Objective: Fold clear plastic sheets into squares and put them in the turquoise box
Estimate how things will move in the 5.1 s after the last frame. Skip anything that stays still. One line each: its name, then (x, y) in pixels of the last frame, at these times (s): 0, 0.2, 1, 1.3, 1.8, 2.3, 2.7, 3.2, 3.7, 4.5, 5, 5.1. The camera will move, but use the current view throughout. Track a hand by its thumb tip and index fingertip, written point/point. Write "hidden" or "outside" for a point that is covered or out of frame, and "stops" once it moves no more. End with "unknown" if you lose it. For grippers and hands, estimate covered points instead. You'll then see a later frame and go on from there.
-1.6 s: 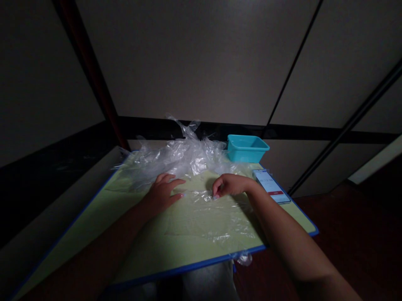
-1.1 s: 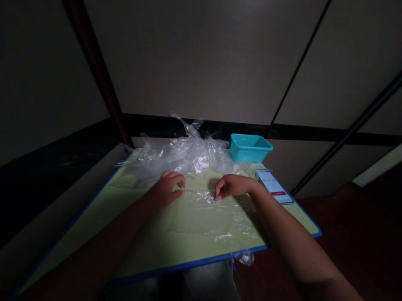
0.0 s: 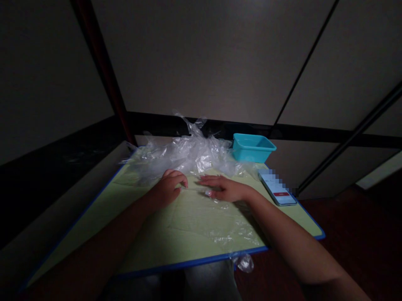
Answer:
left hand: (177, 190)/(187, 189) (174, 188)/(184, 187) (180, 192)/(175, 188) (176, 180)/(177, 176) (209, 215)/(212, 187) (210, 215)/(211, 188) (206, 210)/(206, 187) (184, 178)/(198, 168) (203, 207)/(201, 185) (202, 214)/(195, 182) (205, 221)/(195, 181) (205, 221)/(195, 181)
right hand: (208, 195)/(198, 183) (208, 204)/(196, 190) (209, 219)/(193, 196) (209, 220)/(193, 197) (211, 227)/(194, 199) (210, 229)/(193, 200) (210, 229)/(194, 199) (210, 229)/(193, 198) (213, 215)/(199, 192) (193, 209)/(195, 187) (217, 204)/(219, 183) (218, 204)/(220, 182)

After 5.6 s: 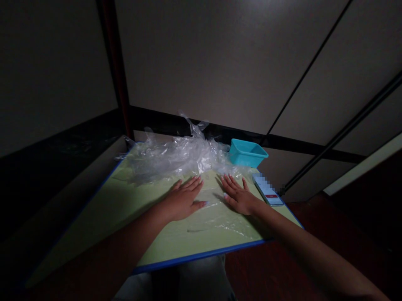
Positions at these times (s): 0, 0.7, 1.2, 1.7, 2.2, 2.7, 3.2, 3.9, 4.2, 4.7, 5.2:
left hand: (207, 203)/(204, 182) (202, 234)/(206, 188) (200, 238)/(205, 188) unknown
right hand: (223, 197)/(221, 179) (223, 211)/(222, 193) (215, 209)/(216, 189) (217, 202)/(215, 185) (234, 188)/(232, 179) (217, 217)/(218, 195) (242, 204)/(242, 191) (215, 227)/(215, 204) (218, 228)/(221, 204) (245, 225)/(246, 206) (251, 223)/(255, 206)

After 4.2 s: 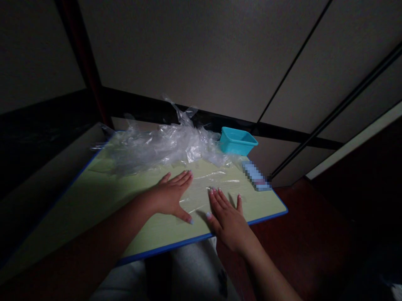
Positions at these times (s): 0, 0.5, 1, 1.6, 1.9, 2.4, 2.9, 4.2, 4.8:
right hand: (207, 215)/(210, 192) (234, 211)/(235, 192) (240, 208)/(244, 192) (190, 225)/(198, 197) (210, 223)/(217, 197) (230, 223)/(236, 201) (238, 222)/(244, 203) (219, 224)/(225, 199) (240, 224)/(245, 202)

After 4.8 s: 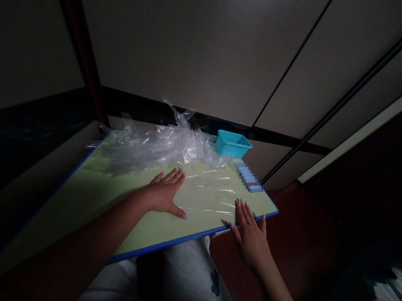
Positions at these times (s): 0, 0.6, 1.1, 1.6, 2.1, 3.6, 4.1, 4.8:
right hand: (232, 224)/(237, 202) (243, 235)/(237, 220) (235, 230)/(229, 214) (234, 220)/(228, 206) (230, 196)/(222, 198) (210, 203)/(214, 194) (217, 206)/(216, 196) (208, 232)/(206, 204)

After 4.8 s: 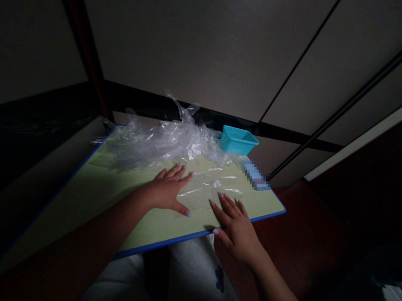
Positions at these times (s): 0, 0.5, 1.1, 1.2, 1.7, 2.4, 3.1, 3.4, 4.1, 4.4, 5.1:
right hand: (215, 230)/(212, 202) (213, 236)/(212, 205) (214, 208)/(214, 186) (212, 206)/(214, 185) (211, 205)/(213, 185) (210, 206)/(213, 185) (209, 206)/(212, 184) (212, 201)/(216, 181) (202, 196)/(209, 176) (202, 196)/(209, 177) (229, 187)/(227, 173)

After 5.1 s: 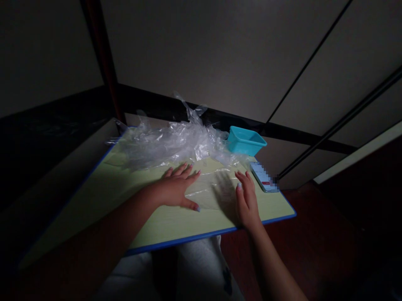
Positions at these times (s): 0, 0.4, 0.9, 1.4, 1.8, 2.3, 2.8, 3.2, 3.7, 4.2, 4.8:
clear plastic sheet: (215, 191) (214, 191) (214, 190) (215, 190) (213, 194) (211, 189) (209, 184) stops
right hand: (238, 188)/(236, 174) (230, 226)/(223, 214) (227, 222)/(220, 209) (230, 221)/(222, 207) (234, 218)/(224, 208) (235, 187)/(228, 199) (223, 163)/(222, 183) (214, 165)/(215, 180) (213, 178)/(215, 183) (213, 179)/(213, 177) (213, 180)/(215, 183)

